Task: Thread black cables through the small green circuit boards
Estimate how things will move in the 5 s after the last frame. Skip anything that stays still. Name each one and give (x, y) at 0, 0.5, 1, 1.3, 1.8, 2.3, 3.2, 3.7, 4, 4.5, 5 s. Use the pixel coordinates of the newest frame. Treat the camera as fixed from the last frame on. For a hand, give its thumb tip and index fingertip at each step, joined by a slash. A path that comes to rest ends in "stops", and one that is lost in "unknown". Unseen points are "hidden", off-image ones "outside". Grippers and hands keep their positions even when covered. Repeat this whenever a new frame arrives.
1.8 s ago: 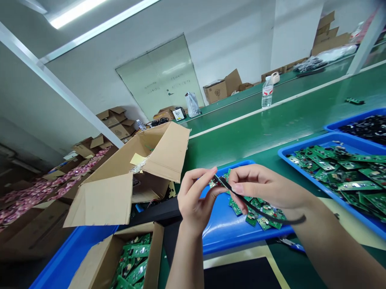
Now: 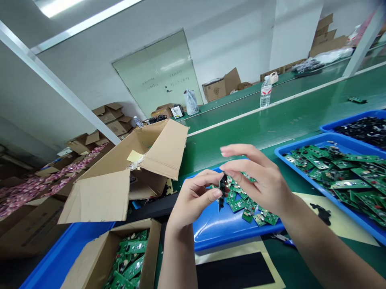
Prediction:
small green circuit board: (221, 191) (214, 180) (220, 179) (223, 178) (222, 177) (225, 182) (228, 183) hidden hidden hidden hidden
thin black strip: (225, 180) (284, 187) (255, 208) (253, 206) (243, 201) (240, 201) (239, 173) hidden hidden hidden hidden
left hand: (227, 193)/(233, 182) (218, 185)/(230, 179) (219, 183)/(225, 173) (227, 188)/(227, 165) (226, 186)/(224, 160) (224, 182)/(231, 169) (219, 176)/(221, 173) (238, 192)/(236, 168) (234, 194)/(233, 173) (233, 201)/(232, 179) (215, 173)/(218, 163)
right hand: (232, 170)/(220, 167) (244, 147)/(238, 165) (229, 188)/(243, 200) (226, 185)/(239, 196) (226, 180)/(233, 188) (228, 180)/(235, 188) (231, 186)/(239, 176) (352, 169)/(356, 167) (383, 165)/outside (246, 179)/(249, 176) (233, 184)/(239, 194)

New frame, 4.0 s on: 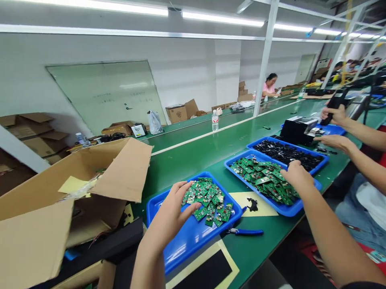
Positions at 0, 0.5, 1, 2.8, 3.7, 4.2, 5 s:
small green circuit board: hidden hidden (186, 185) (166, 202) (159, 198) (157, 196) (176, 200)
thin black strip: hidden hidden hidden (180, 204) (176, 191) (185, 186) (182, 172)
left hand: (197, 202)/(196, 185) (197, 209)/(195, 190) (181, 184)/(184, 178) (185, 188)/(179, 198) (173, 185)/(174, 190) (160, 182)/(169, 187) (181, 185)/(186, 177)
right hand: (274, 168)/(278, 165) (208, 192)/(210, 189) (195, 192)/(200, 197) (185, 190)/(179, 195) (178, 191)/(178, 201) (189, 189)/(194, 197) (181, 185)/(183, 176)

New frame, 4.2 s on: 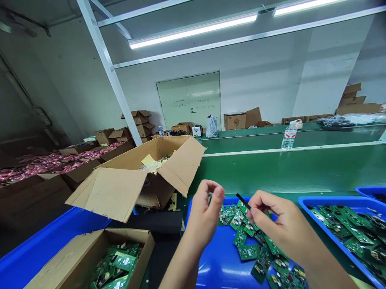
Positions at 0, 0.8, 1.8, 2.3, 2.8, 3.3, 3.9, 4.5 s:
small green circuit board: (210, 197) (230, 214) (231, 215) (232, 212) (235, 206) (230, 198) (237, 202) (235, 202)
thin black strip: (244, 201) (245, 184) (242, 204) (242, 200) (243, 194) (239, 183) (241, 187) (245, 186)
left hand: (218, 184)/(223, 193) (243, 199)/(247, 190) (234, 203)/(247, 193) (238, 199)/(249, 194) (242, 201)/(250, 196) (235, 197)/(235, 181) (239, 204)/(242, 182) (245, 204)/(243, 193)
right hand: (250, 208)/(254, 222) (241, 199)/(245, 188) (248, 211)/(252, 226) (250, 203)/(249, 212) (251, 198)/(237, 190) (253, 193)/(250, 168) (243, 194)/(238, 200) (245, 193)/(242, 197)

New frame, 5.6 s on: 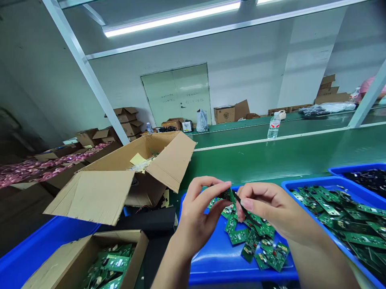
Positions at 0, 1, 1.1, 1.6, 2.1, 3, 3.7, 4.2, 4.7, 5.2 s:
small green circuit board: (226, 197) (232, 199) (233, 197) (225, 191) (222, 192) (241, 207) (243, 221) (234, 199) stops
thin black strip: (240, 202) (239, 209) (237, 199) (227, 194) (229, 196) (244, 191) hidden hidden hidden hidden
left hand: (227, 201)/(233, 186) (238, 210)/(236, 189) (237, 208)/(235, 187) (228, 199)/(223, 177) (223, 196)/(220, 174) (240, 215)/(242, 197) (244, 213)/(254, 207) (235, 207)/(240, 188) (230, 202)/(239, 188) (237, 209)/(242, 188)
right hand: (238, 200)/(243, 215) (231, 203)/(241, 213) (229, 199)/(236, 206) (228, 198)/(224, 196) (232, 197)/(233, 205) (249, 188)/(246, 191) (255, 194)/(240, 191) (253, 188)/(249, 202) (239, 200)/(243, 211) (237, 203)/(244, 213)

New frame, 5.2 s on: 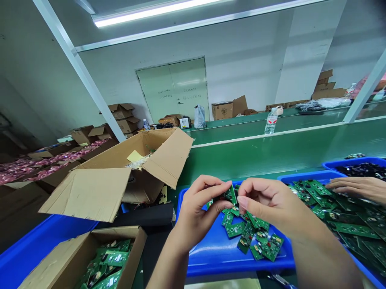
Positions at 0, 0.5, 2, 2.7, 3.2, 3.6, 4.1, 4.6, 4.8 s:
small green circuit board: (229, 195) (228, 190) (223, 206) (250, 190) (365, 216) hidden hidden hidden hidden
black foam sheet on yellow backing: (224, 285) (224, 285) (224, 285) (224, 285) (224, 285) (224, 285) (224, 285) outside outside
left hand: (232, 204)/(237, 183) (231, 198)/(236, 180) (229, 191)/(233, 193) (235, 189)/(242, 184) (181, 273)/(183, 262) outside/(185, 281) outside/(177, 280) outside outside
right hand: (233, 198)/(239, 208) (232, 190)/(237, 198) (232, 184)/(229, 186) (254, 172)/(242, 169) (365, 199)/(359, 194) unknown

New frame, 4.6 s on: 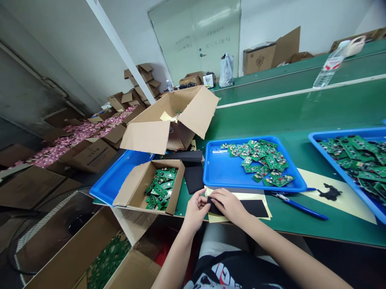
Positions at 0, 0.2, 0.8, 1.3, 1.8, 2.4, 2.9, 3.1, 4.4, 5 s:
small green circuit board: hidden hidden hidden hidden hidden (265, 118) (254, 119) (247, 121) (240, 132) (241, 131)
thin black strip: hidden hidden (275, 186) (355, 195) (318, 168) (277, 106) (267, 103) (260, 106) (247, 118) (247, 120)
black foam sheet on yellow backing: (240, 207) (242, 208) (236, 201) stops
left hand: (212, 204)/(208, 191) (213, 201)/(209, 191) (208, 197)/(208, 196) (219, 179)/(221, 174) (275, 169)/(273, 161) (255, 128)/(260, 122) (248, 119)/(237, 110) (253, 118)/(249, 115) (243, 125)/(252, 124) (243, 123)/(250, 128)
right hand: (213, 200)/(208, 200) (214, 201)/(213, 204) (315, 176)/(311, 176) outside (322, 146)/(330, 143) (268, 111)/(278, 107) (256, 113)/(267, 103) (251, 116)/(262, 104) (252, 125)/(243, 102) (252, 125)/(241, 105)

